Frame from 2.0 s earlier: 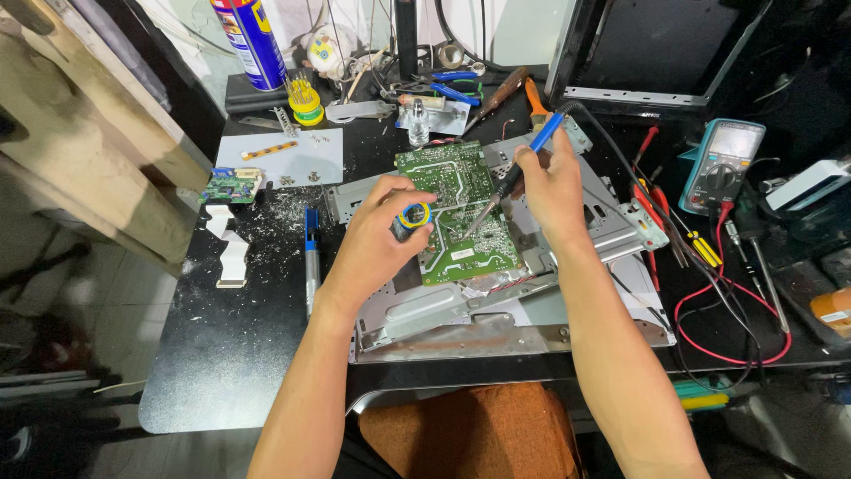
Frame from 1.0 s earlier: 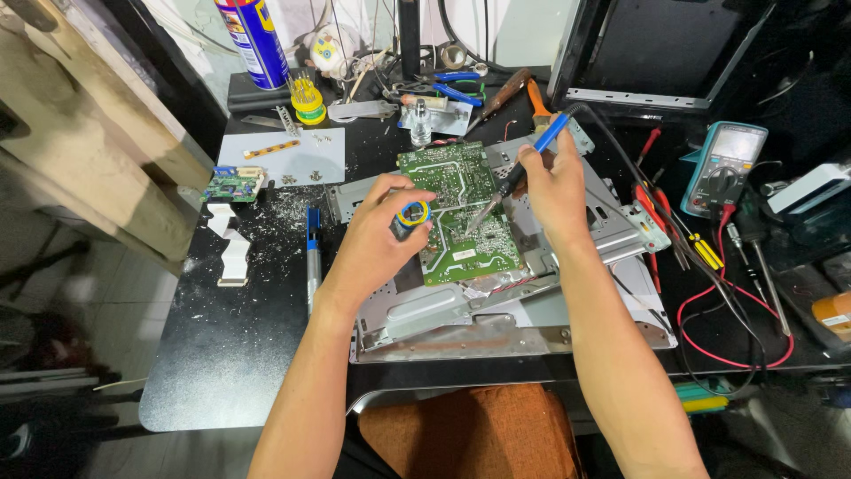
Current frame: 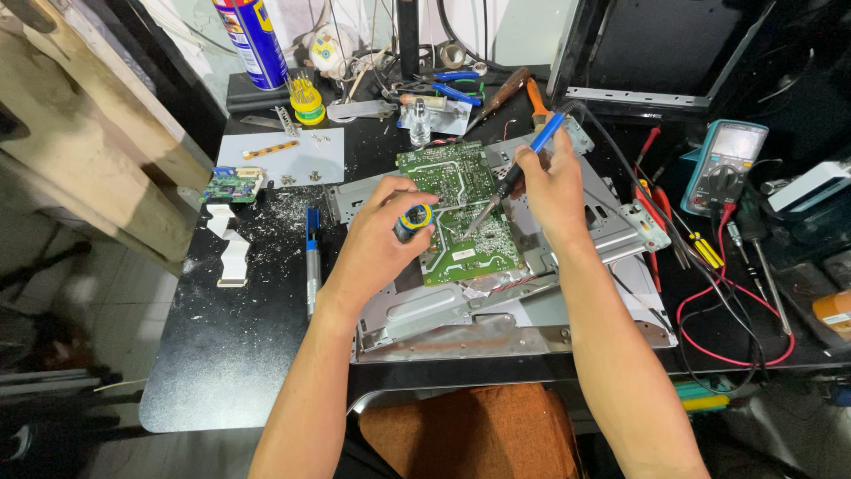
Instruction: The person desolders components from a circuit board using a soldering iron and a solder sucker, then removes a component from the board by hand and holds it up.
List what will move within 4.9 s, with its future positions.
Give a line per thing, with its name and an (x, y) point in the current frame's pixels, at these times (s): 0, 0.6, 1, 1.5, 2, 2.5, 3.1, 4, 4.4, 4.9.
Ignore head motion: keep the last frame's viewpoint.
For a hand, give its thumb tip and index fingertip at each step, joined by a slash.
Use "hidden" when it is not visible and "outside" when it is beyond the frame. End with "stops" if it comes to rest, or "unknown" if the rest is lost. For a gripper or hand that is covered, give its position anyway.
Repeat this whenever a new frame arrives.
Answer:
blue and yellow solder spool: (415, 220) (349, 204) stops
blue and silver solder sucker: (312, 258) (310, 252) (308, 249) (306, 245) (338, 172) (378, 163) (390, 178) (400, 184) stops
left hand: (430, 233)/(432, 200) (361, 212)/(359, 185) (365, 219)/(356, 180) (329, 250)/(298, 231) (357, 175)/(352, 153) (358, 151)/(376, 140) (384, 164)/(381, 146) (398, 175)/(394, 158) (399, 176)/(394, 157) (404, 179)/(399, 158)
right hand: (523, 154)/(543, 122) (529, 146)/(556, 114) (530, 145)/(554, 114) (529, 142)/(552, 111) (536, 147)/(558, 117) (529, 150)/(559, 116) (524, 155)/(548, 120) stops

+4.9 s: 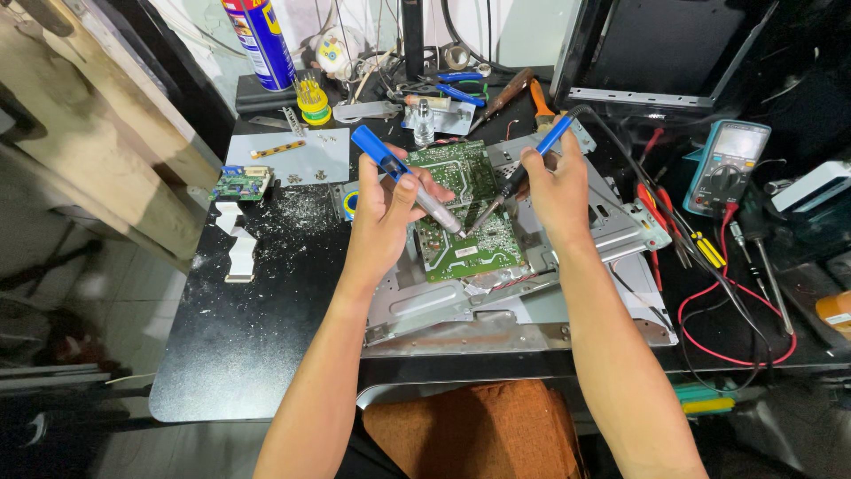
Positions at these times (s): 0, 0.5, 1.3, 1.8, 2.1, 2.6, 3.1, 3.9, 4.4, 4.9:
blue-handled soldering iron: (519, 176) (519, 174) (542, 163) (542, 164) (529, 174) (524, 175) (524, 175) (523, 176) (543, 165) (546, 165)
blue and silver solder sucker: (407, 181) (427, 185) (226, 184) (231, 181) (302, 166) (397, 179) (401, 181) (411, 186) (369, 166) (213, 182)
left hand: (409, 175)/(404, 155) (445, 194)/(434, 174) (167, 186)/(239, 180) (222, 171)/(248, 174) (298, 159)/(307, 147) (394, 175)/(399, 161) (401, 181)/(406, 168) (417, 189)/(421, 172) (365, 165)/(380, 143) (169, 182)/(222, 184)
right hand: (527, 153)/(554, 118) (531, 153)/(559, 119) (560, 138)/(593, 109) (560, 141)/(590, 112) (543, 154)/(566, 120) (535, 148)/(563, 112) (534, 150)/(566, 111) (533, 153)/(563, 116) (564, 140)/(597, 113) (563, 142)/(595, 113)

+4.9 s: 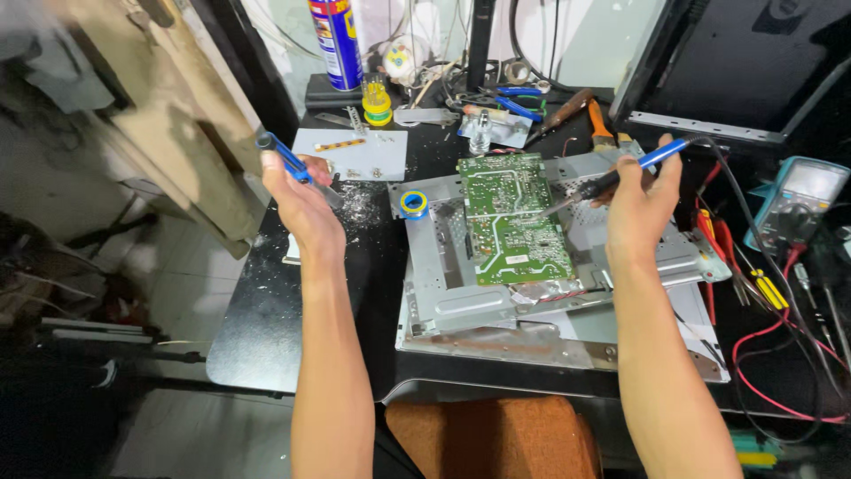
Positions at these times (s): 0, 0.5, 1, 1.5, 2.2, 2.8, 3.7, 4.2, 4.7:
blue-handled soldering iron: (605, 182) (602, 182) (602, 182) (617, 144) (585, 152) (610, 142) (634, 133) (581, 167) (573, 166)
blue and silver solder sucker: (295, 166) (319, 168) (325, 172) (377, 171) (388, 204) (397, 231) stops
large green circuit board: (513, 218) (513, 218) (513, 218) (513, 218) (517, 216) (514, 208) (448, 123) (437, 116) (439, 119)
left hand: (254, 162)/(297, 169) (274, 166)/(324, 169) (309, 163)/(333, 174) (380, 171)/(369, 194) (444, 174)/(435, 174) (483, 215)/(460, 190) (438, 174)/(426, 147) (431, 173)/(403, 144) (433, 174)/(405, 144)
right hand: (627, 160)/(664, 135) (626, 159)/(663, 133) (626, 158)/(664, 133) (636, 148)/(628, 134) (543, 201)/(568, 173) (553, 187)/(584, 162) (652, 149)/(642, 116) (601, 166)/(588, 162) (592, 169)/(580, 159)

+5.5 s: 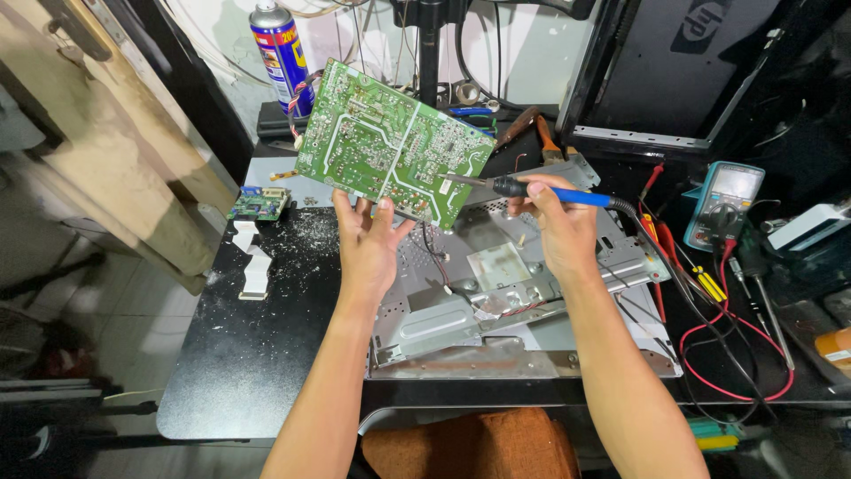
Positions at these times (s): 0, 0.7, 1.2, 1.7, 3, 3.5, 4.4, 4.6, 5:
blue-handled soldering iron: (517, 188) (521, 185) (522, 185) (550, 161) (520, 166) (514, 171) (491, 176) stops
large green circuit board: (392, 146) (393, 143) (394, 142) (399, 146) (434, 164) (433, 163) (404, 182) (407, 176) (403, 174)
left hand: (387, 202)/(360, 173) (384, 200)/(358, 171) (386, 200)/(363, 175) (387, 200)/(366, 172) (421, 210)/(402, 170) (395, 201)/(399, 170) (447, 254)/(444, 221) (442, 253)/(444, 223) (435, 249)/(441, 222)
right hand: (534, 187)/(521, 181) (539, 185)/(526, 180) (542, 184)/(531, 179) (580, 171)/(562, 145) (459, 247)/(509, 162) (451, 258)/(502, 166) (442, 280)/(484, 180) stops

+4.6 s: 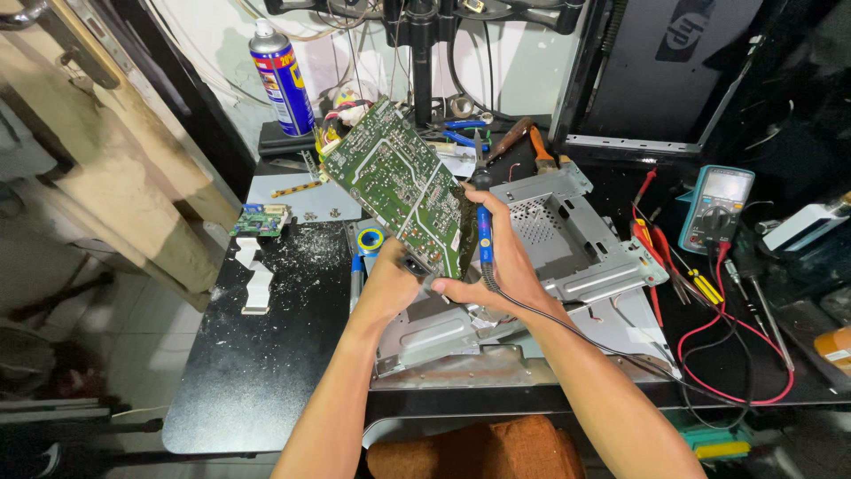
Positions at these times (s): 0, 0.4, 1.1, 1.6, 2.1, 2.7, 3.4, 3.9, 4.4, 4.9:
blue-handled soldering iron: (481, 186) (481, 188) (483, 188) (481, 187) (508, 178) (509, 175) (540, 190) (528, 201) (524, 200) (520, 201)
large green circuit board: (400, 190) (396, 188) (394, 193) (393, 192) (410, 178) (411, 172) (393, 162) stops
left hand: (437, 264)/(439, 235) (430, 260)/(436, 234) (434, 261)/(427, 227) (431, 263)/(420, 222) (395, 227)/(414, 213) (418, 233)/(420, 205) (398, 218)/(396, 196) stops
right hand: (436, 286)/(474, 190) (435, 288)/(475, 190) (434, 291)/(474, 194) (435, 293)/(473, 195) (437, 276)/(486, 189) (438, 274)/(489, 188) (573, 180)/(544, 184) (549, 186)/(536, 196) (544, 186)/(525, 197) (542, 188)/(525, 199)

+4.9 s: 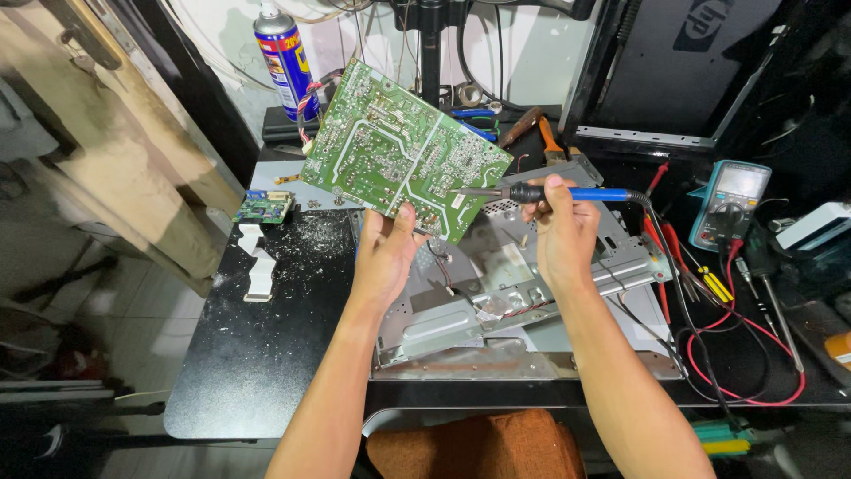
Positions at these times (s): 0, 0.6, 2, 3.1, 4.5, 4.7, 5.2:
blue-handled soldering iron: (533, 193) (527, 195) (527, 170) (505, 180) (506, 184) (507, 183) (515, 182)
large green circuit board: (403, 150) (401, 150) (415, 161) (415, 180) (409, 181) stops
left hand: (405, 210)/(402, 181) (403, 205)/(401, 181) (417, 213)/(412, 183) (448, 255)/(442, 220) (443, 252)/(439, 226) (442, 252)/(439, 229) (437, 247)/(437, 220)
right hand: (557, 180)/(538, 192) (545, 185)/(529, 190) (457, 251)/(513, 174) (450, 285)/(495, 180) stops

